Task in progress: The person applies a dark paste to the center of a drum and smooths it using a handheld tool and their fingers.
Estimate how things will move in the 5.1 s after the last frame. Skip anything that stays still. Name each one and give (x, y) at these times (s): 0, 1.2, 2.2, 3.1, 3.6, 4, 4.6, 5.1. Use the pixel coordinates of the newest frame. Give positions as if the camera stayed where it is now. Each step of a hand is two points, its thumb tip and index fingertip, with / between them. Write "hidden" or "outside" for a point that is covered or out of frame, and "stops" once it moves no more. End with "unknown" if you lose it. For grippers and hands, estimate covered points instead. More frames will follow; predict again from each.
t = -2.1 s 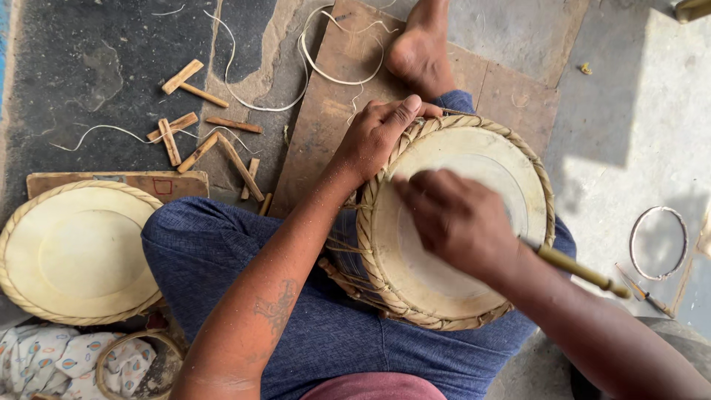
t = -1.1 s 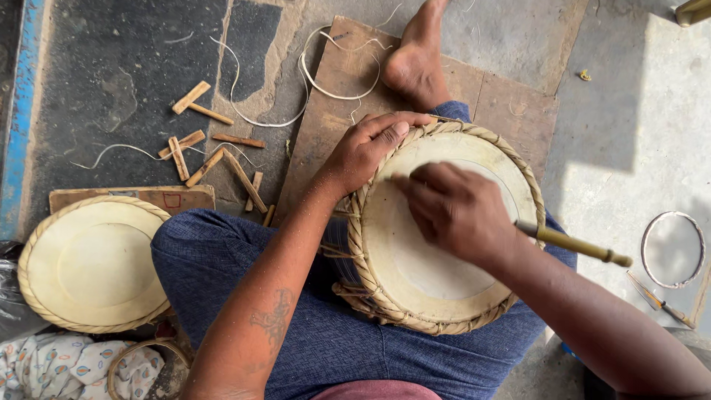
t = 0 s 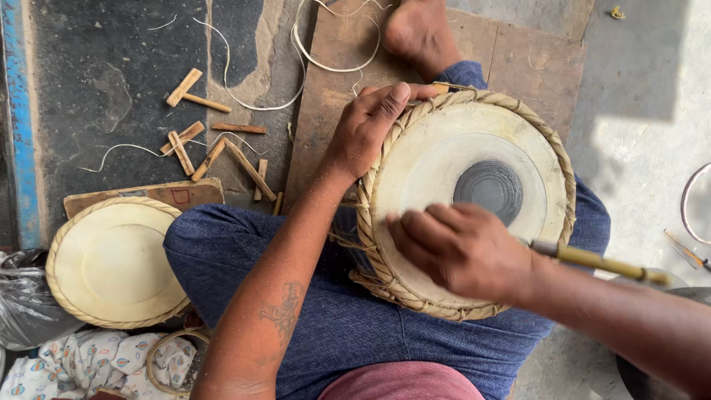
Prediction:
metal scraper with yellow-green handle: (540, 247) (547, 241) (535, 216) (538, 240) (566, 226) (539, 239) (537, 193) (533, 226)
left hand: (399, 86)/(430, 98) (379, 128)/(376, 121) (421, 115)/(439, 101) (417, 96)/(444, 92) (395, 89)/(394, 99) (421, 104)/(438, 98) stops
right hand: (404, 240)/(383, 224) (433, 252)/(400, 234) (411, 231)/(387, 214) (405, 259)/(381, 244) (440, 216)/(415, 197) (411, 236)/(390, 215) (420, 200)/(400, 173) (402, 240)/(375, 226)

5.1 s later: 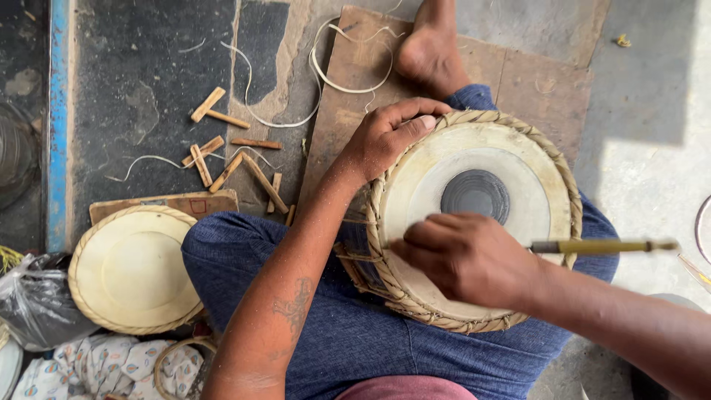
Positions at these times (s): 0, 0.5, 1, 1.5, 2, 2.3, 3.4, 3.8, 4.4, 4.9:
tabla drum with black center and braided rim: (472, 220) (468, 217) (465, 225) (472, 217) (472, 219) (472, 214) (464, 223) (451, 221) (457, 243) (449, 228)
metal scraper with yellow-green handle: (540, 247) (569, 245) (550, 240) (548, 222) (545, 245) (558, 278) (534, 283) (567, 260) (631, 279) (571, 295)
left hand: (433, 122)/(448, 113) (398, 125)/(403, 96) (423, 139)/(436, 118) (421, 130)/(435, 110) (430, 130)/(442, 112) (413, 133)/(421, 113) (396, 129)/(409, 125) (350, 220)/(346, 161) (329, 219)/(333, 181) (380, 165)/(396, 134)
right hand: (409, 256)/(383, 242) (449, 235)/(422, 211) (429, 252)/(399, 229) (431, 236)/(402, 205) (413, 265)/(391, 248) (446, 301)/(418, 284) (413, 276)/(393, 251) (585, 210)/(581, 194) (630, 261)/(617, 244) (582, 269)/(569, 254)

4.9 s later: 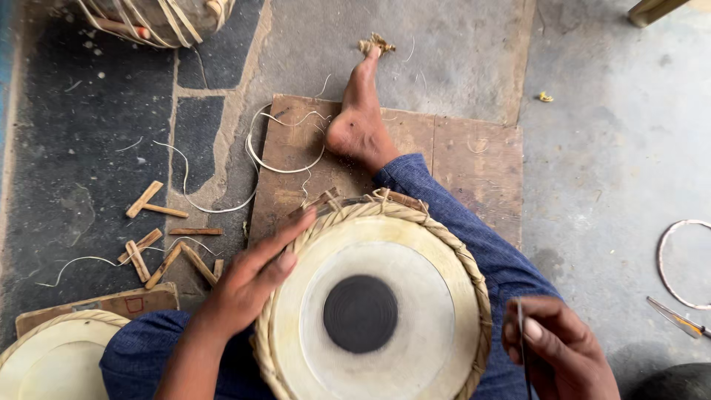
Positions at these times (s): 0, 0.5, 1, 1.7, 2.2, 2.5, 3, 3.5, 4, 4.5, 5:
tabla drum with black center and braided rim: (372, 309) (369, 292) (371, 291) (376, 296) (376, 297) (373, 301) (370, 309) (370, 318) (364, 308) (367, 304) (371, 306)
metal scraper with yellow-green handle: (523, 356) (521, 282) (515, 297) (512, 262) (511, 279) (509, 285) (512, 325) (519, 305) (518, 307) (516, 323) (517, 285)
left hand: (292, 255)/(313, 216) (382, 274)/(323, 193) (388, 275)/(329, 190) (390, 279)/(343, 191) (391, 285)/(352, 190) (385, 292)/(359, 194) (384, 308)/(374, 203) (376, 326)/(298, 242) (371, 314)/(324, 207) (372, 313)/(345, 201) (376, 316)/(365, 199)
right hand: (529, 326)/(516, 309) (416, 232)/(404, 216) (408, 256)/(391, 231) (410, 238)/(392, 219) (401, 252)/(384, 231) (403, 264)/(383, 242) (402, 288)/(386, 261) (413, 269)/(392, 248) (409, 265)/(393, 247) (407, 277)/(392, 251) (410, 266)/(394, 243)

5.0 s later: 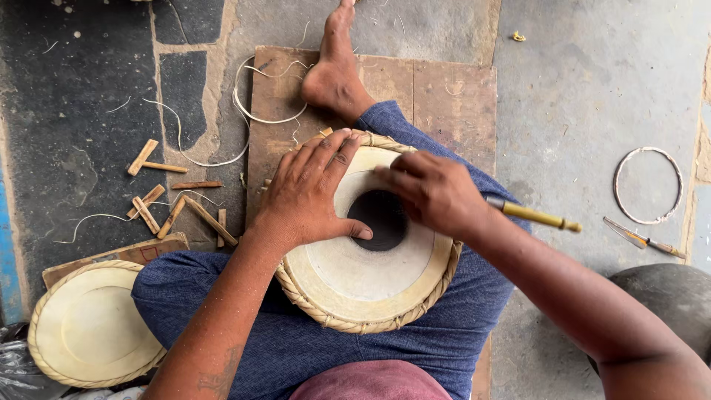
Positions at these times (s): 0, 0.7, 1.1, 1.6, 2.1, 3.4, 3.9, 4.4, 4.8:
metal scraper with yellow-green handle: (493, 202) (494, 221) (498, 206) (501, 228) (501, 208) (525, 234) (514, 215) (509, 242) (508, 219)
left hand: (369, 241)/(355, 134) (377, 225)/(390, 138) (371, 236)/(295, 163) (370, 238)/(308, 148) (369, 234)/(327, 135) (377, 226)/(325, 133) (377, 235)/(316, 149) (378, 234)/(329, 139) (380, 241)/(342, 140)
right hand: (398, 196)/(383, 174) (396, 211)/(377, 188) (406, 193)/(387, 169) (400, 211)/(380, 186) (407, 199)/(389, 177) (422, 190)/(413, 175) (414, 200)/(398, 178) (412, 219)/(390, 193) (404, 203)/(388, 185)

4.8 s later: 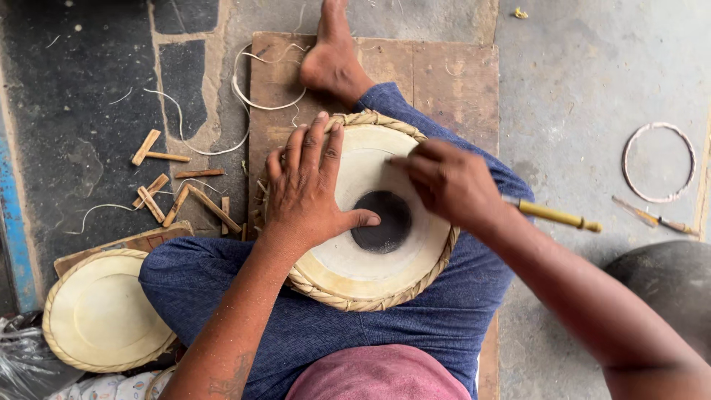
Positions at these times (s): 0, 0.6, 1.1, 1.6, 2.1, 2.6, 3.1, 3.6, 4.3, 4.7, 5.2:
metal scraper with yellow-green handle: (509, 201) (507, 211) (506, 227) (511, 190) (502, 231) (528, 224) (504, 219) (498, 224) (496, 244) (507, 209) (499, 227)
left hand: (378, 226)/(336, 124) (375, 227)/(348, 120) (374, 226)/(353, 117) (377, 232)/(363, 123) (379, 229)/(378, 120) (378, 231)/(342, 121) (361, 236)/(289, 155) (362, 232)/(293, 145) (361, 236)/(302, 144) (360, 239)/(307, 143) (360, 241)/(308, 139)
right hand: (402, 187)/(385, 169) (404, 197)/(387, 176) (399, 203)/(381, 185) (409, 189)/(390, 170) (396, 214)/(378, 189) (411, 178)/(397, 163) (402, 198)/(381, 180) (400, 187)/(379, 168) (396, 218)/(373, 194) (400, 203)/(381, 184) (394, 208)/(375, 184)

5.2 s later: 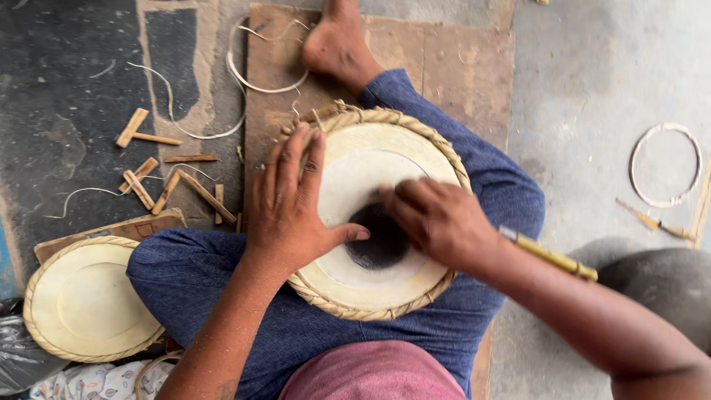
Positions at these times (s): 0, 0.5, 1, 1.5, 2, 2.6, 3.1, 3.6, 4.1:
metal scraper with yellow-green handle: (507, 232) (505, 199) (501, 230) (509, 200) (505, 221) (495, 236) (507, 212) (503, 241) (510, 211)
left hand: (363, 238)/(315, 131) (364, 241)/(319, 134) (362, 237)/(321, 128) (364, 240)/(335, 127) (360, 230)/(345, 113) (360, 240)/(282, 155) (361, 241)/(285, 152) (365, 234)/(292, 146) (364, 243)/(297, 149)

